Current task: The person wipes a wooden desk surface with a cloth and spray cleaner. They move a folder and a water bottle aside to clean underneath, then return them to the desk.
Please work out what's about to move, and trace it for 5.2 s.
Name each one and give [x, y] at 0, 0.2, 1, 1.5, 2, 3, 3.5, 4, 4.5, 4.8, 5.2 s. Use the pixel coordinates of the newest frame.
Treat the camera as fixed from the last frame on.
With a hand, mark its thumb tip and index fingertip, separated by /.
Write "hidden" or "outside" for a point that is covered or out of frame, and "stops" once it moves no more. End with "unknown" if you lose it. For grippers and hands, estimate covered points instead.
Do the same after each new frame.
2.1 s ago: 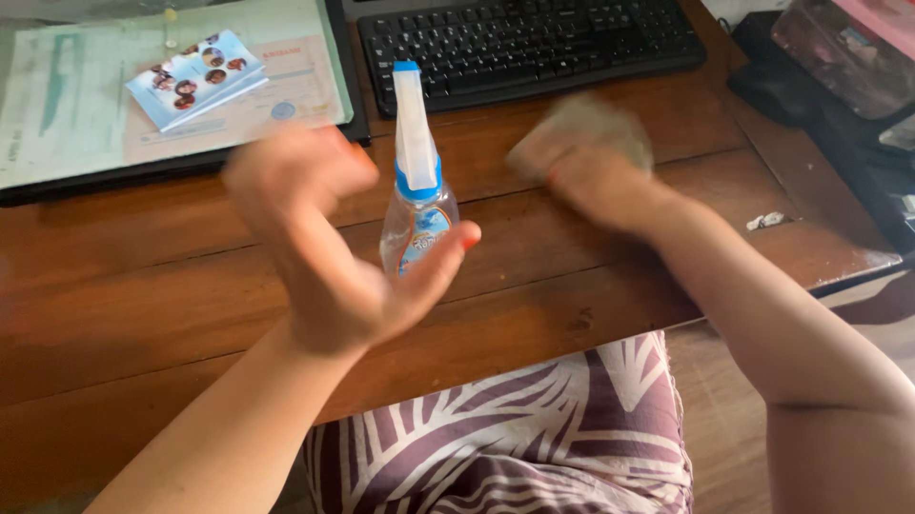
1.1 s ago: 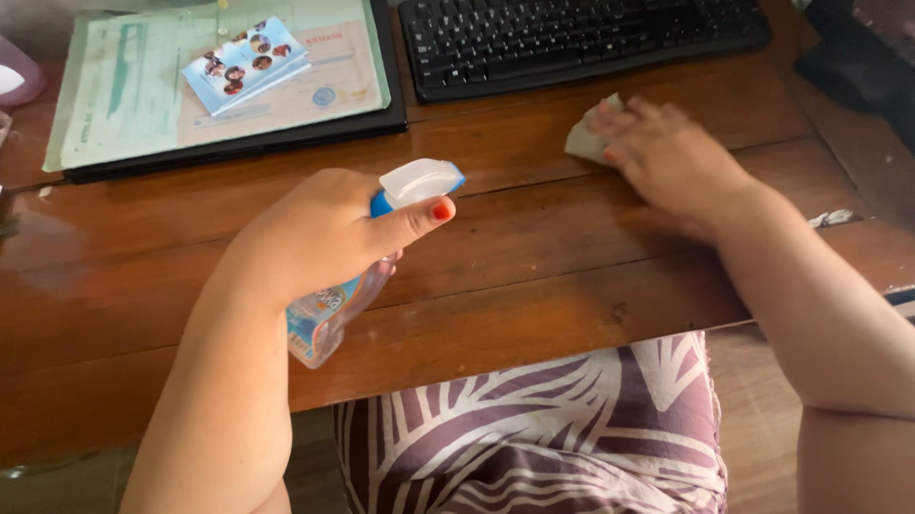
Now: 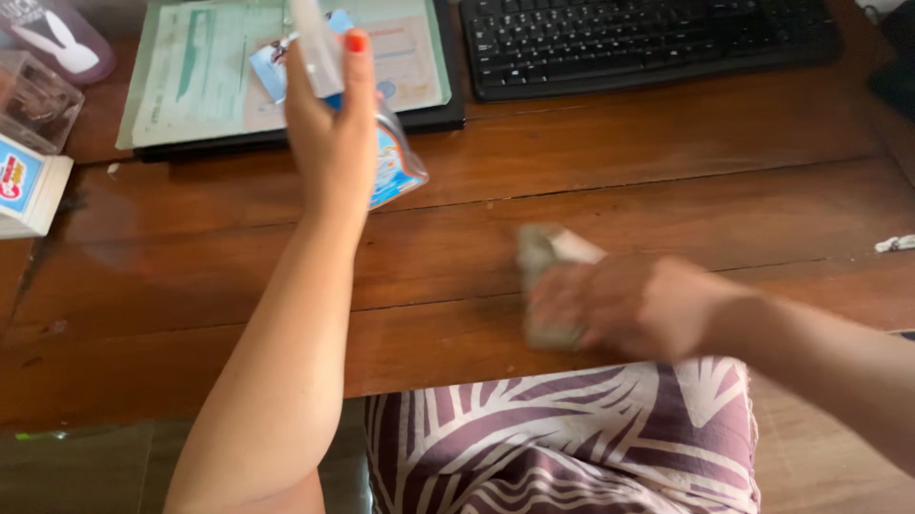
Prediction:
clear spray bottle with blue and white trigger: [375, 131] [390, 135] [403, 120] [399, 118] [409, 133] [400, 124] stops
grey-beige cleaning cloth: [555, 278] [630, 162] [652, 283] [876, 284] [454, 313] [836, 265] [447, 229] [669, 276] [328, 244] [208, 221] [14, 309]
left hand: [356, 45]/[356, 52] [386, 54]/[368, 60] [441, 142]/[420, 100] [436, 138]/[418, 102] [400, 120]/[385, 54] [338, 259]/[276, 183] [311, 320]/[260, 273] [203, 348]/[155, 302] [121, 344]/[67, 298] [37, 386]/outside [1, 431]/outside
right hand: [575, 338]/[530, 307] [643, 190]/[626, 155] [664, 329]/[643, 319] [868, 308]/[849, 290] [385, 392]/[390, 350] [873, 254]/[843, 226] [406, 292]/[385, 263] [671, 315]/[650, 266] [261, 283]/[258, 246] [116, 253]/[125, 226] [36, 401]/[1, 383]

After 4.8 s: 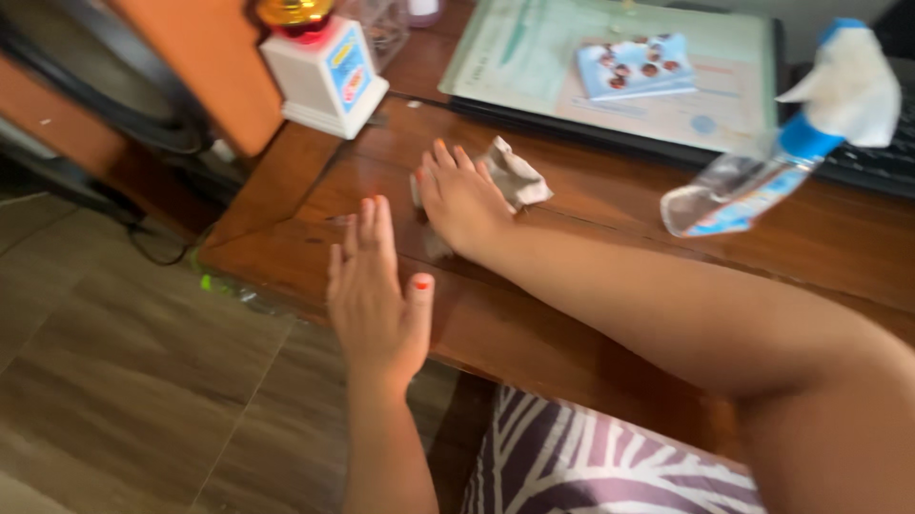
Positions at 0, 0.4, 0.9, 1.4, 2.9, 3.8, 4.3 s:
clear spray bottle with blue and white trigger: [779, 166] [779, 166] [779, 166] [779, 166] outside hidden hidden
grey-beige cleaning cloth: [497, 180] [364, 196] [697, 348] outside outside [880, 245] [760, 185]
document folder stack with blue booklet: [615, 74] [615, 74] [615, 74] [615, 74] [615, 74] [615, 74] [632, 56]
left hand: [427, 275]/[378, 196] [402, 301]/[325, 200] [538, 341]/[486, 264] [714, 254]/[674, 155] outside [516, 91]/[478, 75] [467, 59]/[471, 85]
right hand: [426, 179]/[429, 158] [351, 276]/[327, 249] [716, 441]/[665, 399] outside outside [831, 224]/[820, 200] [794, 131]/[761, 149]

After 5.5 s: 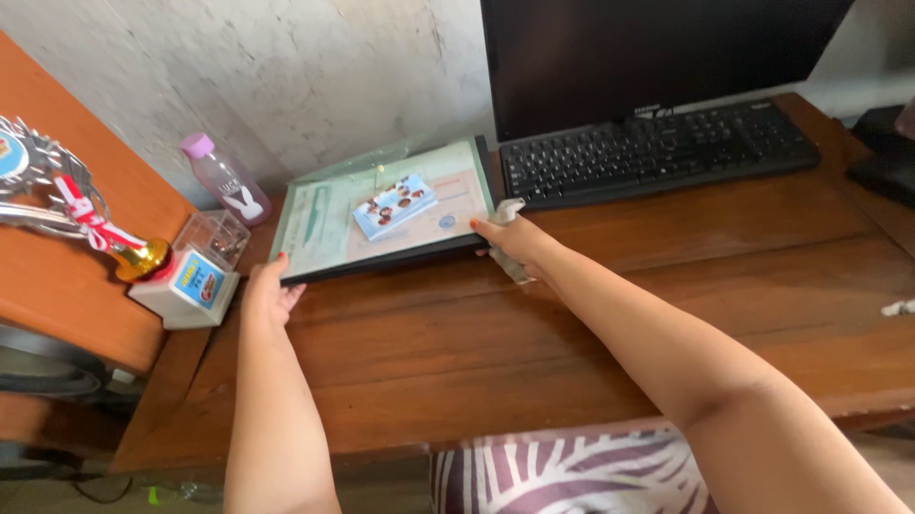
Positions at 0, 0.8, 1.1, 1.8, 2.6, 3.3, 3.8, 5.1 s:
grey-beige cleaning cloth: [506, 243] [605, 388] [740, 422] outside [626, 284] [450, 209] [384, 179] [305, 246]
document folder stack with blue booklet: [383, 211] [415, 340] [509, 359] [698, 331] [732, 302] [677, 233] stops
left hand: [281, 252]/[282, 255] [279, 428]/[284, 413] [362, 450]/[361, 437] [599, 458]/[534, 363] [598, 454]/[531, 348] [328, 256]/[286, 240] [317, 257]/[279, 239] [288, 235]/[261, 224]
right hand: [475, 219]/[477, 230] [572, 364]/[562, 363] [707, 417]/[694, 428] outside [788, 285]/[806, 285] [419, 228]/[423, 196] [347, 191]/[358, 173] [313, 271]/[288, 260]

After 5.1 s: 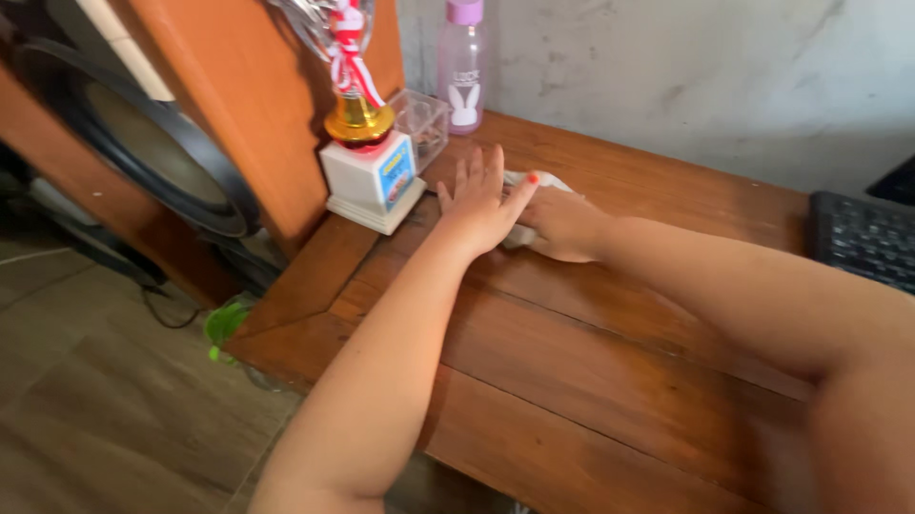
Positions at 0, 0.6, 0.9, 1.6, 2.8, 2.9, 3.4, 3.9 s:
grey-beige cleaning cloth: [532, 200] [738, 199] [616, 282] [598, 336] [786, 214] [791, 192] [561, 138] [603, 134]
left hand: [535, 183]/[492, 146] [549, 213]/[516, 180] [546, 216]/[515, 183] [538, 197]/[519, 174] [528, 217]/[490, 174] [527, 226]/[489, 179] [516, 213]/[484, 193] [515, 210]/[484, 182]
right hand: [526, 233]/[501, 205] [696, 218]/[721, 180] [643, 328]/[601, 271] [635, 345]/[580, 322] [792, 238]/[785, 241] [786, 162]/[772, 179] [525, 147]/[550, 140] [564, 155]/[572, 140]

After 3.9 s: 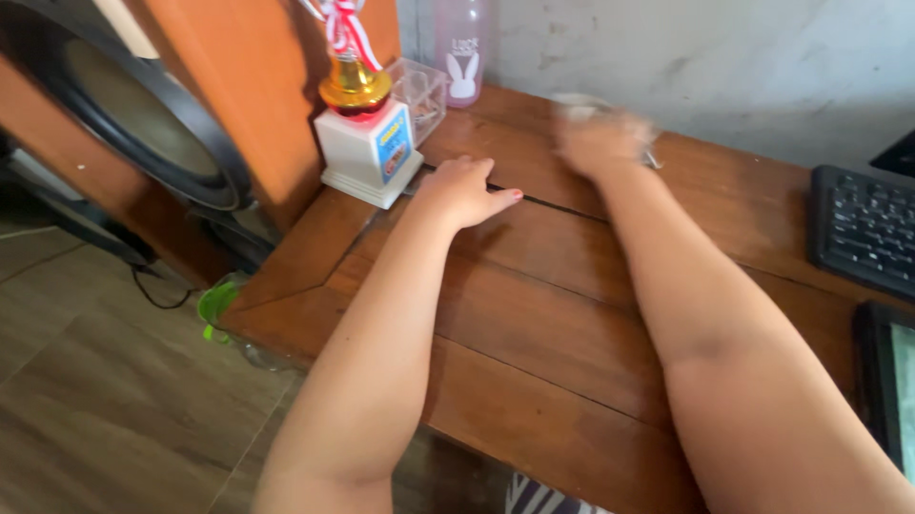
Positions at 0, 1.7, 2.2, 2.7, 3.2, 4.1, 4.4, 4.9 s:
grey-beige cleaning cloth: [606, 123] [461, 157] [543, 108] [588, 116] [637, 124] [695, 171] [741, 180] [716, 165]
pink water bottle with rabbit print: [460, 49] [502, 55] [490, 52] hidden hidden [530, 60] [500, 85] [500, 85]
left hand: [516, 199]/[485, 170] [527, 21]/[514, 10] [512, 10]/[496, 8] unknown
right hand: [565, 144]/[574, 129] [474, 185]/[441, 157] [532, 122]/[542, 99] [483, 84]/[478, 64] [647, 132]/[640, 114] [659, 173]/[667, 168] [686, 174]/[690, 153] [671, 163]/[675, 146]

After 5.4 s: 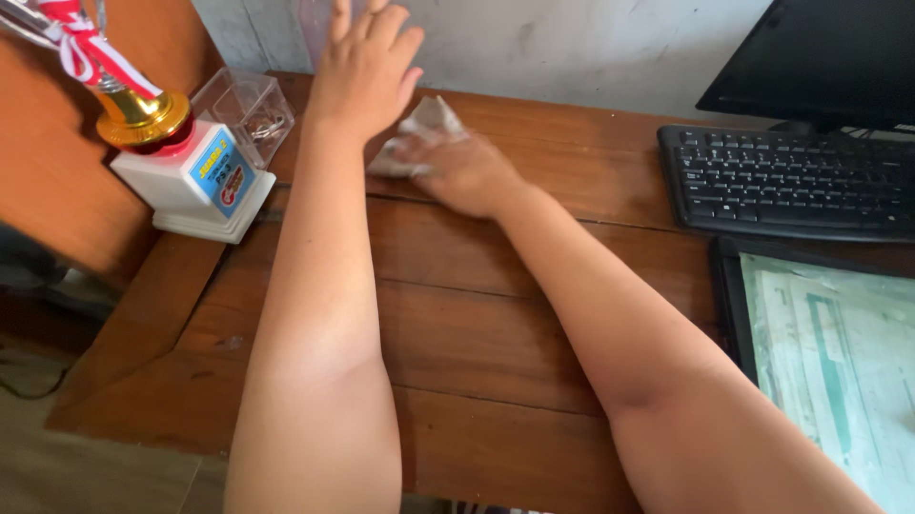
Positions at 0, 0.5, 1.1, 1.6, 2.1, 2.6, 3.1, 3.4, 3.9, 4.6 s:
grey-beige cleaning cloth: [419, 138] [419, 140] [417, 410] [242, 338] [519, 297] [403, 390] [604, 464] [653, 470] outside outside
left hand: [420, 76]/[416, 44] [351, 184]/[343, 147] [290, 353]/[251, 299] [90, 334]/[158, 264] [334, 366]/[270, 294] [316, 342]/[297, 302] [477, 397]/[423, 332] [546, 443]/[506, 375] [561, 436]/[530, 393] outside/[684, 407]
right hand: [429, 174]/[412, 148] [395, 206]/[374, 179] [470, 511]/[371, 490] [240, 435]/[183, 421] [547, 339]/[492, 302] [445, 462]/[377, 427] outside/[535, 489] outside/[593, 499] outside outside

